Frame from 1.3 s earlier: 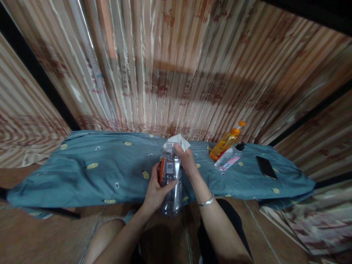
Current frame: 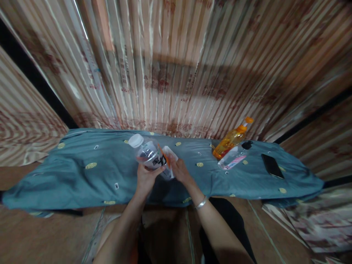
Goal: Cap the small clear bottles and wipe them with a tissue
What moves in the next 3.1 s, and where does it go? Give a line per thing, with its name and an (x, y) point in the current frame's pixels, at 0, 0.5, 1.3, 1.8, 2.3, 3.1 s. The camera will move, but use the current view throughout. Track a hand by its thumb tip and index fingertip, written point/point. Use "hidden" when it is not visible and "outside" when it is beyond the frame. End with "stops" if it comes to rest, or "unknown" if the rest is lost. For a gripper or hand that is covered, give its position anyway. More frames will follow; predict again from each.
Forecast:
clear plastic bottle with white cap and orange label: (151, 156) (153, 154) (151, 157) (138, 150) (138, 148) (139, 146)
white tissue: (169, 158) (176, 171) (172, 171) (193, 167) (182, 150) (160, 188)
left hand: (167, 166)/(156, 158) (164, 162)/(154, 155) (159, 163)/(151, 160) (151, 158)/(133, 149) (149, 156)/(135, 149) (150, 155)/(138, 151)
right hand: (169, 155)/(167, 161) (173, 167)/(167, 168) (172, 157)/(163, 162) (193, 165)/(191, 170) (173, 156)/(175, 151) (167, 196)/(160, 184)

